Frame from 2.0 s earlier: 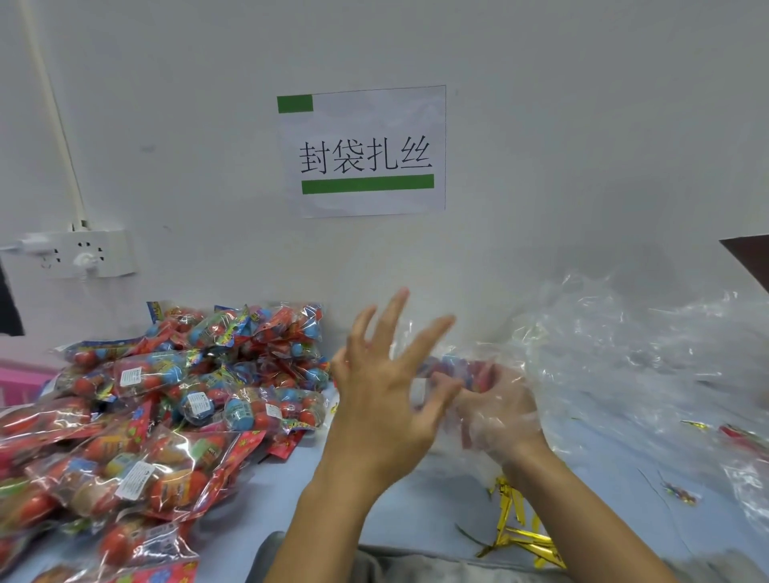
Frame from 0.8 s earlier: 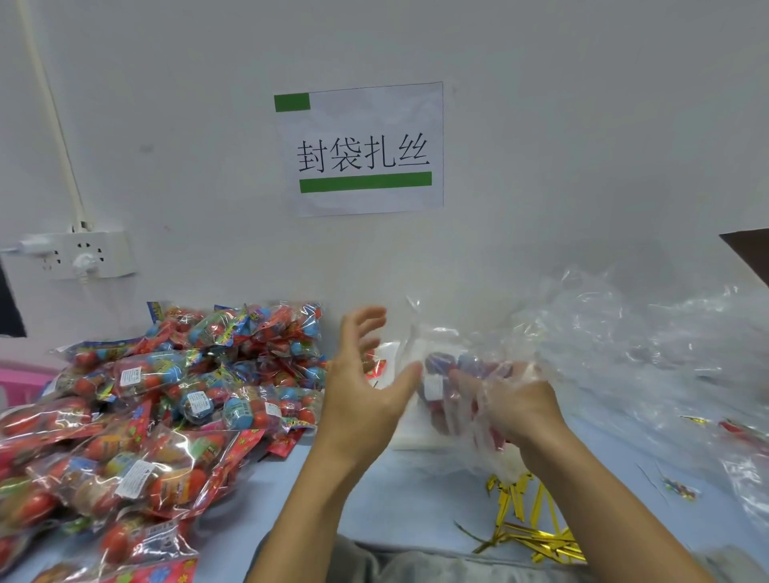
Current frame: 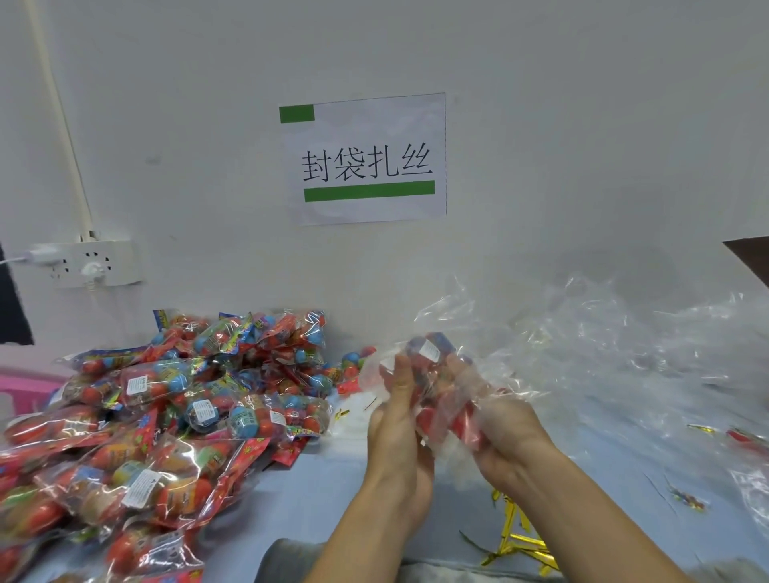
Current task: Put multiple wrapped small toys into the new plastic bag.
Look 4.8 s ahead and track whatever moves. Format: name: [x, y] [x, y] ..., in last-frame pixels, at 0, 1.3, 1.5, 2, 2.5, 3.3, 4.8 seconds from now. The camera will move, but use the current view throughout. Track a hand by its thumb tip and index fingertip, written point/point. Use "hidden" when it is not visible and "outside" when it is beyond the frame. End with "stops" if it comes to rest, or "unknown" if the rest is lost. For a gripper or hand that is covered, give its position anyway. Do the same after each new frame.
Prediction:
clear plastic bag: [447, 385] [449, 436] [437, 424] [416, 418] [429, 430] [443, 465] [453, 489]
bunch of wrapped toys with red header cards: [437, 391] [447, 445] [441, 433] [419, 437] [426, 463] [451, 484] [451, 484]
wrapped toy packet with blue-green header: [276, 417] [276, 417] [276, 417] [276, 417] [276, 417] [273, 419] [461, 364]
left hand: [414, 355]/[438, 363] [406, 355]/[419, 359] [384, 353]/[398, 363] [340, 369]/[358, 385] [351, 366]/[368, 385] [295, 398]/[274, 395] [330, 420]/[325, 419]
right hand: [436, 389]/[431, 377] [425, 401]/[446, 446] [434, 380]/[469, 430] [482, 363]/[496, 354] [505, 379]/[497, 376] [467, 359]/[439, 355] [466, 351]/[458, 351]

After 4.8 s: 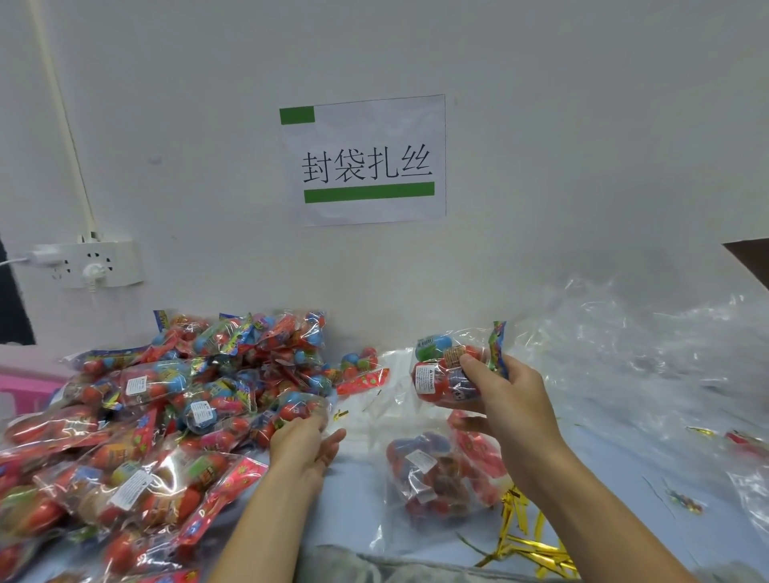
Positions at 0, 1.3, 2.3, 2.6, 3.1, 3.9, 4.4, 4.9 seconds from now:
clear plastic bag: [440, 469] [440, 469] [440, 469] [440, 469] [440, 469] [440, 469] [465, 456] [452, 467]
wrapped toy packet with blue-green header: [457, 365] [464, 366] [425, 397] [429, 399] [434, 391] [424, 388] [561, 346] [518, 410]
left hand: [328, 421]/[324, 419] [446, 366]/[454, 358] [418, 343]/[419, 358] [420, 344]/[412, 351] [408, 344]/[418, 355] [375, 342]/[405, 358] [467, 455]/[416, 397] [438, 388]/[417, 341]
right hand: [463, 353]/[455, 352] [460, 353]/[433, 359] [439, 356]/[408, 375] [442, 361]/[416, 387] [444, 346]/[445, 401] [405, 364]/[408, 371] [559, 311]/[553, 331] [497, 363]/[504, 390]

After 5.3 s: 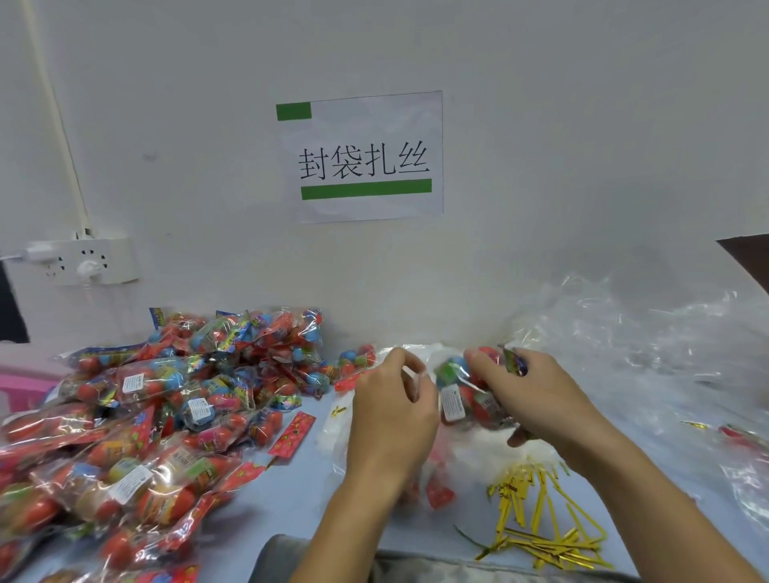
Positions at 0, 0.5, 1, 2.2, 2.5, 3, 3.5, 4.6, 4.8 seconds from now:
clear plastic bag: [442, 466] [442, 475] [446, 466] [412, 448] [411, 454] [437, 462] [442, 457] [417, 452] [422, 451]
bunch of wrapped toys with red header cards: [430, 487] [432, 495] [429, 490] [407, 475] [406, 481] [423, 490] [422, 492] [394, 488] [392, 487]
wrapped toy packet with blue-green header: [475, 389] [472, 414] [465, 405] [456, 392] [446, 414] [461, 433] [459, 427] [424, 428] [423, 424]
left hand: [424, 368]/[430, 374] [446, 364]/[451, 375] [442, 357]/[453, 367] [433, 355]/[429, 334] [420, 359]/[433, 349] [452, 370]/[468, 372] [445, 368]/[464, 368] [414, 388]/[415, 374] [419, 381]/[427, 376]
right hand: [465, 348]/[468, 374] [438, 379]/[455, 416] [439, 379]/[436, 396] [450, 346]/[428, 372] [425, 381]/[396, 389] [430, 405]/[411, 421] [444, 398]/[432, 413] [421, 396]/[404, 409] [415, 392]/[405, 401]

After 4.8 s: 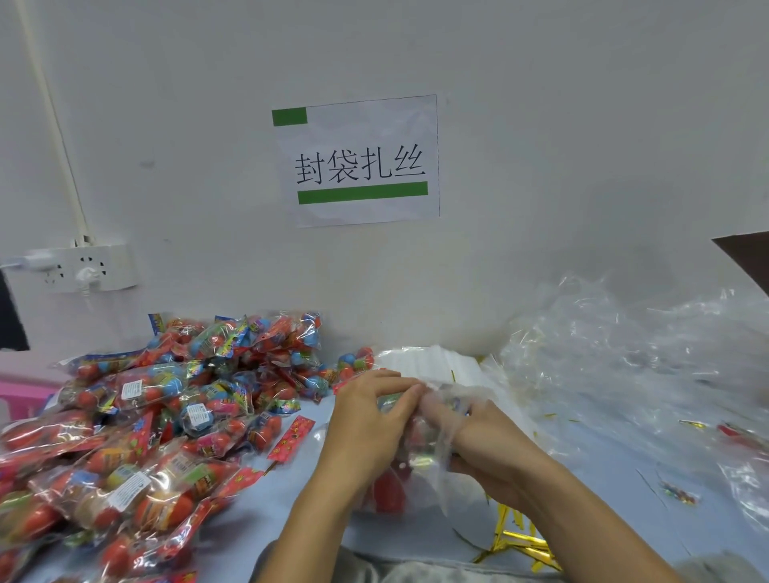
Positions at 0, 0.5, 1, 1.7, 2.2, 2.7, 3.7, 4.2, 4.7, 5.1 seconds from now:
clear plastic bag: [418, 454] [405, 437] [417, 454] [431, 462] [438, 462] [440, 465] [387, 427] [418, 433] [437, 427] [437, 426]
bunch of wrapped toys with red header cards: [387, 490] [390, 474] [395, 492] [401, 495] [405, 496] [407, 497] [384, 466] [433, 460] [456, 458] [459, 459]
wrapped toy packet with blue-green header: [421, 427] [419, 410] [422, 432] [431, 446] [435, 454] [427, 468] [381, 424] [399, 439] [415, 443] [418, 444]
left hand: [416, 384]/[424, 379] [356, 391]/[367, 411] [423, 384]/[418, 372] [431, 380]/[448, 374] [444, 383]/[460, 378] [453, 388]/[471, 384] [329, 347]/[330, 395] [355, 366]/[367, 387] [366, 377]/[383, 360] [345, 430]/[358, 380]
right hand: [412, 394]/[403, 404] [431, 401]/[412, 403] [426, 395]/[406, 402] [423, 390]/[412, 404] [414, 431]/[398, 426] [412, 433]/[403, 430] [418, 405]/[417, 425] [456, 367]/[456, 373] [473, 367]/[469, 365] [504, 410]/[479, 372]

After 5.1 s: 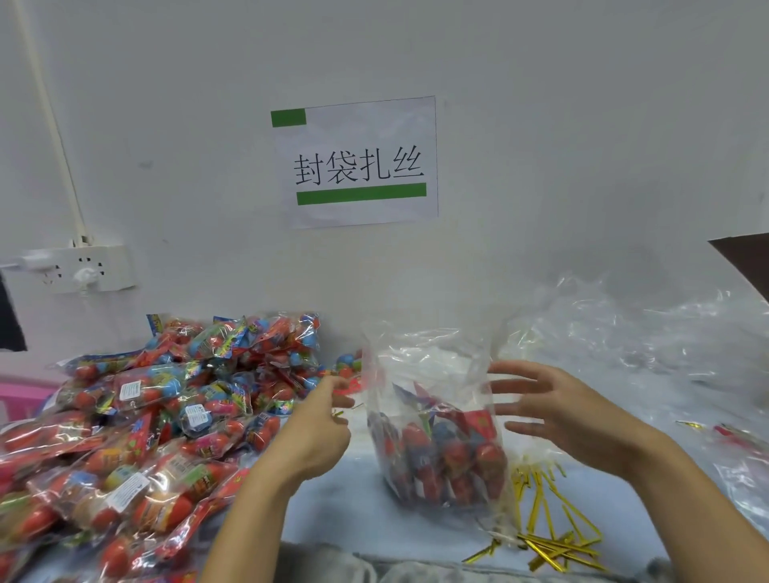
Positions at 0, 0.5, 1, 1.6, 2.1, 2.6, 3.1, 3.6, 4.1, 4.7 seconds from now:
clear plastic bag: [435, 427] [444, 431] [436, 429] [440, 432] [441, 431] [410, 447] [428, 433] [404, 445] [397, 438] [418, 437]
bunch of wrapped toys with red header cards: [457, 459] [462, 450] [452, 450] [457, 456] [457, 467] [424, 480] [439, 466] [414, 471] [409, 479] [424, 496]
wrapped toy packet with blue-green header: [416, 445] [424, 435] [420, 431] [421, 446] [424, 459] [388, 474] [413, 469] [391, 467] [386, 480] [412, 455]
left hand: [344, 431]/[356, 381] [439, 471]/[422, 420] [437, 463]/[426, 405] [421, 357]/[397, 341] [393, 334]/[390, 340] [409, 335]/[372, 327] [467, 451]/[448, 370] [427, 399]/[416, 382] [407, 390]/[418, 414] [435, 408]/[435, 391]
right hand: [502, 411]/[477, 373] [458, 457]/[454, 410] [457, 456]/[446, 400] [453, 378]/[453, 361] [483, 336]/[480, 331] [435, 393]/[432, 384] [447, 373]/[443, 380] [423, 378]/[403, 417] [387, 438]/[390, 419] [392, 473]/[387, 438]

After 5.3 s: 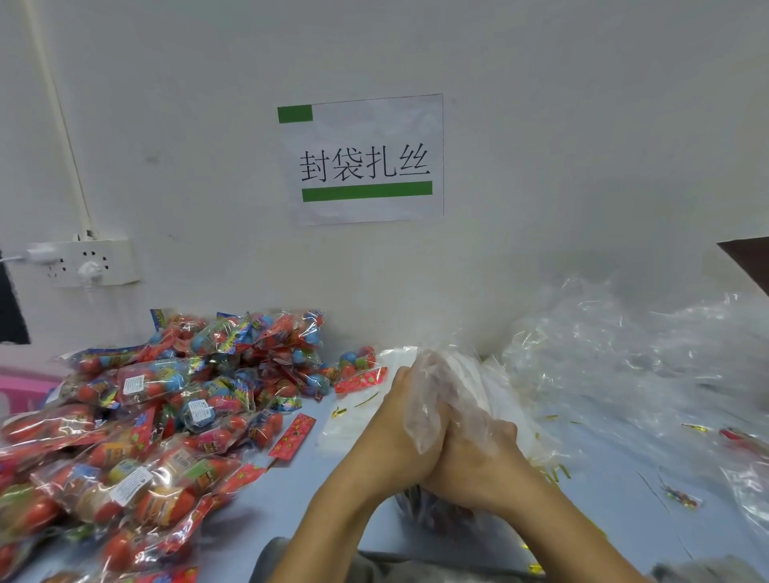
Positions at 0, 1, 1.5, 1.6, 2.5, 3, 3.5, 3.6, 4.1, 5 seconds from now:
clear plastic bag: [442, 445] [445, 427] [436, 435] [437, 434] [431, 443] [446, 442] [471, 406] [466, 403] [447, 415] [463, 404]
bunch of wrapped toys with red header cards: [433, 507] [452, 441] [436, 457] [437, 457] [431, 461] [442, 458] [465, 412] [458, 407] [450, 425] [469, 407]
wrapped toy packet with blue-green header: hidden [434, 402] [431, 429] [433, 426] [426, 428] [447, 422] [478, 393] [473, 393] [431, 393] [458, 387]
left hand: [443, 390]/[450, 385] [447, 376]/[412, 349] [441, 388]/[466, 420] [442, 392]/[466, 427] [429, 377]/[455, 394] [441, 375]/[457, 395] [490, 483]/[455, 352] [489, 457]/[450, 358] [404, 358]/[438, 368] [471, 416]/[458, 356]
right hand: [401, 447]/[401, 408] [446, 364]/[433, 345] [447, 390]/[429, 411] [444, 393]/[433, 413] [427, 380]/[416, 392] [451, 384]/[443, 391] [501, 370]/[482, 371] [490, 370]/[478, 364] [464, 396]/[454, 412] [494, 368]/[476, 375]

